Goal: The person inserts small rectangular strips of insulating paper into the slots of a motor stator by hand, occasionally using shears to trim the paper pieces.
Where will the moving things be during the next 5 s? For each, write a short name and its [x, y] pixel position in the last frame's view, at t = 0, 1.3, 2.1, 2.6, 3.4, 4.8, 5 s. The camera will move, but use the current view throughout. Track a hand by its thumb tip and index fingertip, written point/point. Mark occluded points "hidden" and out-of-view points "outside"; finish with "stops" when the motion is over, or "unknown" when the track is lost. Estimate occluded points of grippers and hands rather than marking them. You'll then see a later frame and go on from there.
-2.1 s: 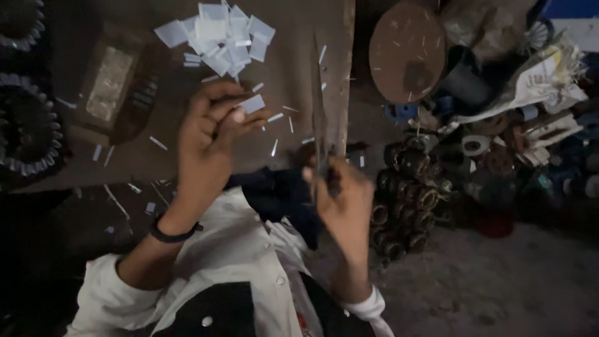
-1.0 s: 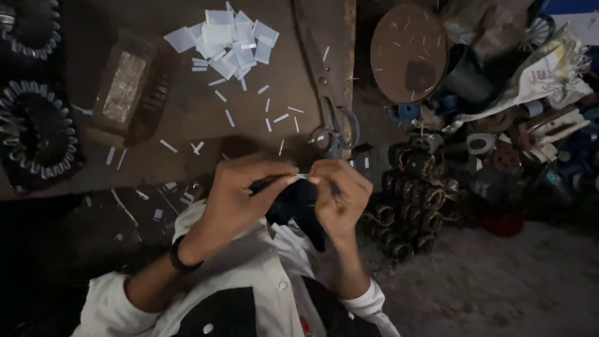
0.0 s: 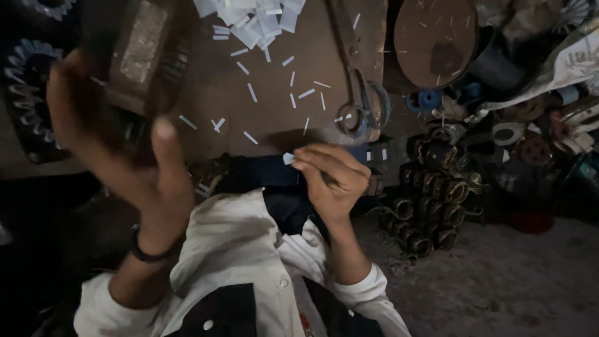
large metal shears: [355, 58] [355, 58] [355, 58] [355, 58] hidden [381, 76] [371, 98]
rusty block-shaped motor stator with a shiny side: [148, 47] [208, 129] [200, 126] [180, 99] [144, 63] stops
small white insulating paper piece: [288, 159] hidden hidden [258, 83] hidden [262, 136] [255, 120]
left hand: [157, 133]/[91, 90] [178, 190]/[196, 104] [197, 143]/[183, 103] [127, 141]/[158, 116] [214, 164]/[213, 146] [255, 134]/[260, 124] [252, 120]/[259, 107]
right hand: [301, 157]/[301, 150] [233, 137]/[238, 118] [230, 117]/[252, 98] [261, 88]/[271, 86] [294, 103]/[312, 79] [394, 114]/[403, 89] [367, 146]/[372, 143]

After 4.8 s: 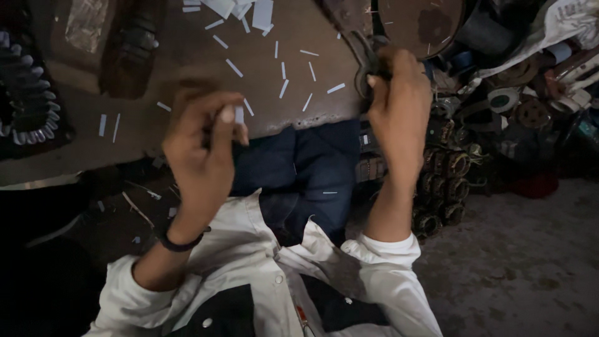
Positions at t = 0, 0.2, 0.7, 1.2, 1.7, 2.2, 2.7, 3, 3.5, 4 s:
large metal shears: [356, 36] [349, 63] [284, 165] [266, 169] [266, 167] [271, 169] [254, 170] [259, 172] [284, 157] [315, 154]
small white insulating paper piece: [239, 114] [229, 98] [213, 81] [222, 84] [221, 87] [218, 89] [213, 86] [218, 94] hidden hidden
small white insulating paper piece: [263, 13] [263, 13] [263, 13] [263, 13] [263, 13] [263, 13] [263, 13] [263, 13] [263, 13] [272, 53]
left hand: [232, 113]/[235, 102] [226, 98]/[231, 84] [219, 85]/[220, 63] [227, 89]/[230, 67] [221, 87]/[222, 76] [206, 86]/[216, 74] [204, 88]/[206, 68] [219, 98]/[222, 74] [200, 71]/[211, 43] [285, 112]/[268, 70]
right hand: [377, 80]/[383, 52] [353, 118]/[358, 115] [274, 230]/[277, 215] [264, 221]/[266, 214] [266, 214]/[271, 216] [262, 221]/[271, 217] [255, 230]/[263, 224] [259, 233]/[263, 220] [276, 200]/[278, 205] [304, 195]/[300, 201]

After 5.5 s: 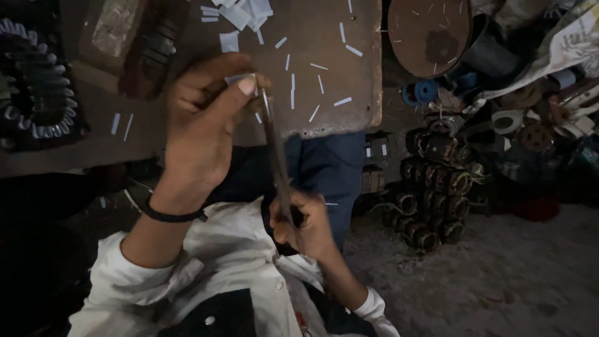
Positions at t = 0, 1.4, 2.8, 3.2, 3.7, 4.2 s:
large metal shears: [279, 168] [286, 172] [274, 169] [295, 164] [307, 161] [304, 162]
small white insulating paper piece: [240, 81] [226, 106] [251, 94] hidden hidden hidden
small white insulating paper piece: hidden hidden hidden hidden [248, 60] [235, 79]
left hand: [246, 88]/[249, 68] [218, 88]/[217, 88] [243, 94]/[244, 70] [249, 67]/[235, 25] [267, 105]/[254, 75] [270, 127]/[242, 94]
right hand: [264, 230]/[276, 217] [275, 218]/[280, 217] [271, 213]/[275, 217] [283, 207]/[288, 213] [302, 196]/[294, 207] [315, 198]/[292, 206]

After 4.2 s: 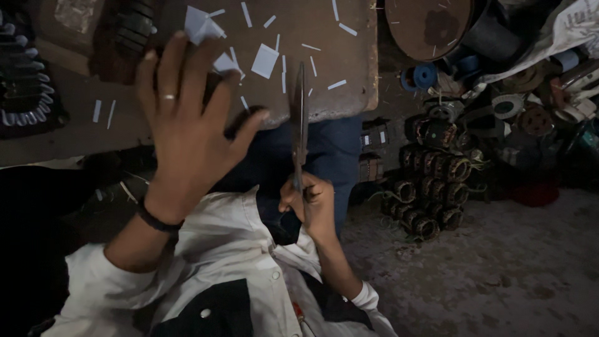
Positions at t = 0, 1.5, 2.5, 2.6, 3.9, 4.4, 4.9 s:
large metal shears: [299, 152] [270, 165] [272, 160] [279, 159] [269, 164] [303, 144] [299, 153]
small white insulating paper piece: [226, 65] [228, 68] [213, 67] [215, 68] [234, 85] hidden hidden
small white insulating paper piece: [265, 61] [265, 61] [265, 61] [265, 61] [265, 61] [265, 61] [251, 69]
left hand: [263, 116]/[233, 81] [221, 71]/[223, 51] [221, 68]/[216, 63] [214, 66]/[210, 67] [239, 90]/[245, 70] [233, 62]/[244, 25] [246, 138]/[251, 124]
right hand: [310, 189]/[288, 197] [267, 231]/[268, 210] [262, 204]/[268, 206] [268, 203]/[272, 206] [256, 213]/[265, 210] [283, 183]/[283, 191] [281, 190]/[283, 199]

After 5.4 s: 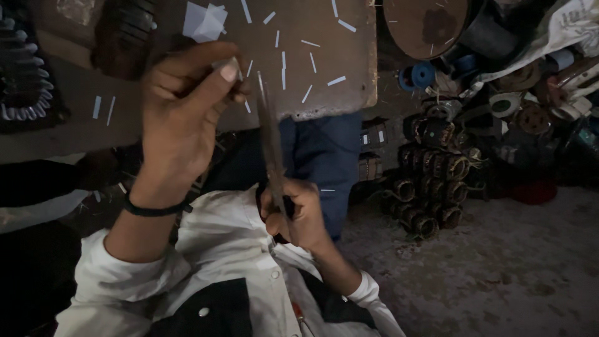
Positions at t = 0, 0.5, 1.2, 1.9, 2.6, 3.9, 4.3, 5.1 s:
large metal shears: [273, 164] [271, 159] [278, 161] [274, 163] [273, 161] [310, 144] [288, 154] [277, 162]
small white insulating paper piece: [234, 68] [242, 75] [235, 77] [240, 74] [244, 78] hidden hidden hidden
small white insulating paper piece: hidden hidden hidden hidden hidden [261, 113] [235, 78] [243, 65]
left hand: [226, 70]/[232, 54] [245, 79]/[251, 59] [227, 70]/[229, 59] [227, 73]/[236, 52] [248, 83]/[254, 59] [266, 133]/[257, 124] [226, 81]/[233, 61] [231, 67]/[240, 52]
right hand: [267, 232]/[268, 207] [256, 211]/[267, 206] [263, 203]/[272, 205] [255, 216]/[270, 210] [261, 212]/[269, 209] [287, 185]/[291, 194] [272, 199]/[279, 203] [261, 221]/[273, 210]

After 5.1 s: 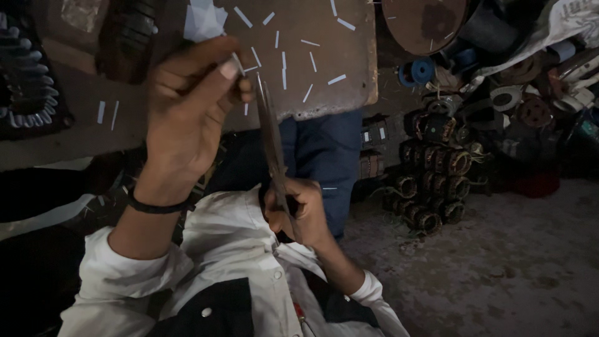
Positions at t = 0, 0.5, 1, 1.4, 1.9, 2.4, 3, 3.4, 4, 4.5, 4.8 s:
large metal shears: [275, 161] [268, 159] [272, 154] [286, 148] [280, 155] [272, 153] [301, 142] [313, 146] [321, 141] [290, 153] [280, 154]
small white insulating paper piece: [237, 65] [229, 63] [238, 77] [224, 67] [244, 67] [241, 68] hidden hidden hidden hidden hidden
small white insulating paper piece: hidden hidden hidden hidden hidden hidden hidden hidden [278, 101] [241, 65] [241, 56]
left hand: [225, 67]/[233, 51] [229, 70]/[236, 49] [241, 80]/[247, 56] [211, 57]/[217, 43] [231, 61]/[238, 44] [244, 73]/[250, 49] [211, 42]/outside [305, 30]/outside [271, 133]/[278, 112] [228, 61]/[241, 43] [230, 55]/[239, 36]
right hand: [260, 221]/[272, 209] [262, 212]/[270, 210] [261, 201]/[271, 203] [277, 195]/[279, 199] [267, 201]/[274, 201] [258, 215]/[269, 202] [285, 183]/[285, 188] [306, 184]/[295, 191] [299, 182]/[300, 187] [269, 205]/[280, 196] [263, 212]/[275, 200]

